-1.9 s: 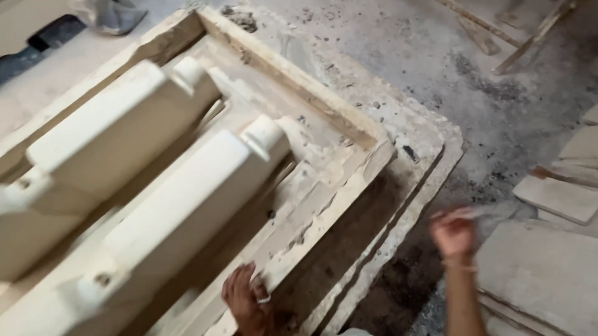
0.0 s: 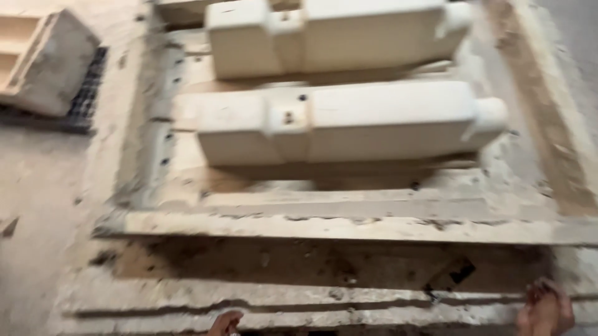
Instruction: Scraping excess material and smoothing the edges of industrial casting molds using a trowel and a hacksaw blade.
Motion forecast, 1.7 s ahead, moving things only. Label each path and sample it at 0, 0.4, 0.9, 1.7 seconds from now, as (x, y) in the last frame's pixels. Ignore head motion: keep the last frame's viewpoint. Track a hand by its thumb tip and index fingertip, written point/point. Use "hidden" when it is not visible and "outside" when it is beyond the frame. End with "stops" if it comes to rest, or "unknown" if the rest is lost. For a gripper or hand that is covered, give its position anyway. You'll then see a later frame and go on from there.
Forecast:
small dark metal scraper blade: (540, 285) (300, 286) (114, 297) hidden
left hand: (235, 329)/(238, 324) (164, 315)/(165, 301) (88, 320)/(91, 310) (290, 323)/(295, 320)
right hand: (545, 281)/(542, 277) (307, 285)/(305, 281) (138, 298)/(141, 290) outside

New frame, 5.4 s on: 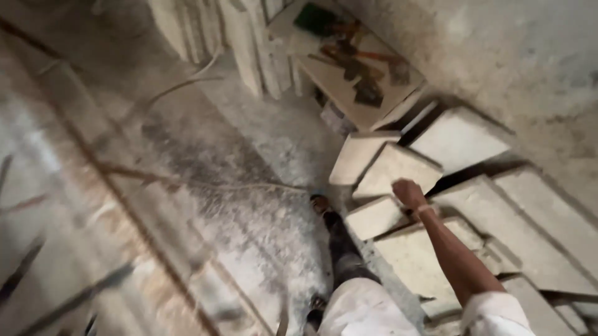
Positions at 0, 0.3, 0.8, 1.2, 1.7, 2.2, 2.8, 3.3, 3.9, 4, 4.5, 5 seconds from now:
orange hacksaw blade: (364, 54) (364, 54) (366, 58) (377, 58) (314, 134) outside outside outside outside outside outside hidden
right hand: (392, 188)/(396, 192) (382, 98)/(385, 92) (385, 68)/(399, 55) (383, 64)/(392, 69) (290, 135)/(289, 144) outside outside outside outside outside outside outside

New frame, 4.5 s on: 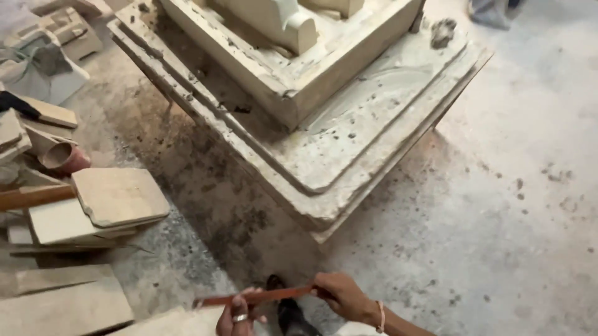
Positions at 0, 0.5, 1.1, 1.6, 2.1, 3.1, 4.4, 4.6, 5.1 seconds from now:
orange hacksaw blade: (265, 296) (259, 177) (302, 125) (310, 111) (319, 101) (307, 109) (311, 114) (283, 107) (266, 84)
left hand: (237, 294)/(249, 294) (241, 135)/(244, 123) (318, 107)/(318, 105) (324, 98)/(323, 101) (321, 100)/(322, 98) (323, 97)/(322, 98) (329, 101)/(328, 99) (305, 89)/(301, 84) (248, 67)/(255, 63)
right hand: (316, 292)/(316, 291) (282, 206)/(283, 217) (289, 143)/(290, 146) (290, 129)/(300, 126) (294, 112)/(310, 103) (292, 123)/(297, 123) (295, 131)/(298, 131) (265, 126)/(266, 126) (278, 110)/(280, 100)

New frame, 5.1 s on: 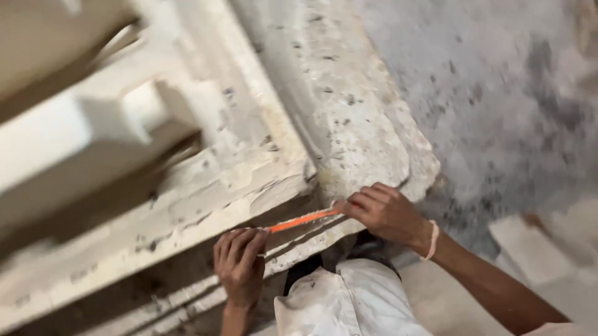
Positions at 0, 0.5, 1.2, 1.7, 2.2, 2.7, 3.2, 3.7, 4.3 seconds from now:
orange hacksaw blade: (304, 219) (291, 202) (333, 170) (322, 183) (312, 179) (311, 173) (306, 191) (352, 188) (347, 199)
left hand: (259, 242)/(263, 230) (261, 226)/(249, 224) (301, 198)/(306, 190) (282, 209)/(283, 203) (272, 210)/(275, 205) (280, 202)/(279, 198) (265, 230)/(267, 200) (298, 195)/(302, 189) (303, 222)/(302, 216)
right hand: (354, 212)/(338, 203) (344, 184)/(311, 193) (382, 158)/(355, 168) (371, 163)/(347, 174) (357, 159)/(337, 165) (359, 161)/(341, 161) (344, 173)/(335, 172) (380, 180)/(373, 176) (374, 183)/(367, 180)

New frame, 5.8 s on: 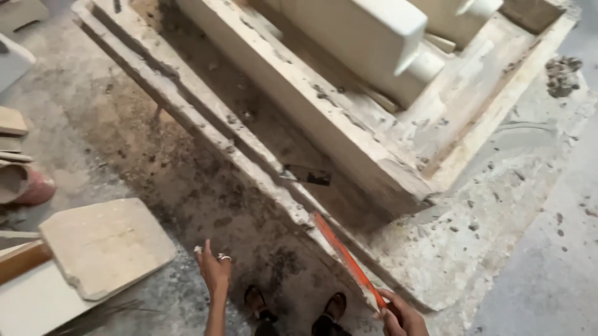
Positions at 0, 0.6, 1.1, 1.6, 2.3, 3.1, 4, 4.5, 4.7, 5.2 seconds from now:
orange hacksaw blade: (351, 264) (182, 190) (125, 79) outside outside (148, 64) outside outside outside outside
left hand: (222, 255)/(204, 241) (100, 163)/(88, 145) (66, 66)/(73, 45) outside outside (139, 46)/(141, 41) outside outside outside outside
right hand: (386, 306)/(382, 292) (222, 215)/(219, 207) (166, 96)/(162, 99) (142, 4)/outside outside (134, 43)/(135, 39) outside outside outside outside

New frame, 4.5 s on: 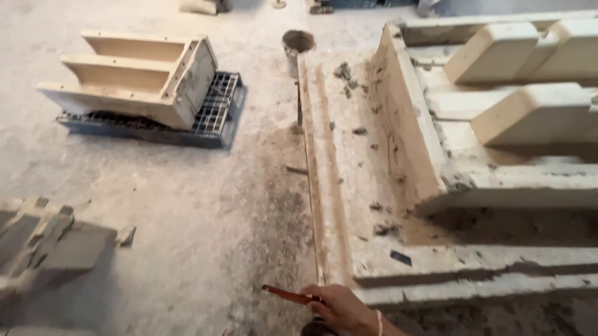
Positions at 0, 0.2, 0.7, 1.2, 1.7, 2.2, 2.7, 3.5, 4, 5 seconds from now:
orange hacksaw blade: (304, 299) (290, 255) (268, 149) (270, 38) (309, 2) outside (374, 1) (390, 36) (387, 34) (389, 44)
left hand: (237, 317)/(227, 300) (246, 272)/(236, 252) (221, 136)/(224, 131) (245, 16)/(252, 20) outside outside outside (406, 38)/(406, 33) (407, 31)/(410, 25) (404, 35)/(408, 31)
right hand: (311, 302)/(303, 295) (288, 264)/(283, 253) (246, 147)/(244, 142) (264, 43)/(267, 45) (308, 2)/(308, 11) outside/(337, 2) (362, 2)/(372, 4) (360, 41)/(376, 32) (356, 43)/(372, 36) (356, 53)/(366, 49)

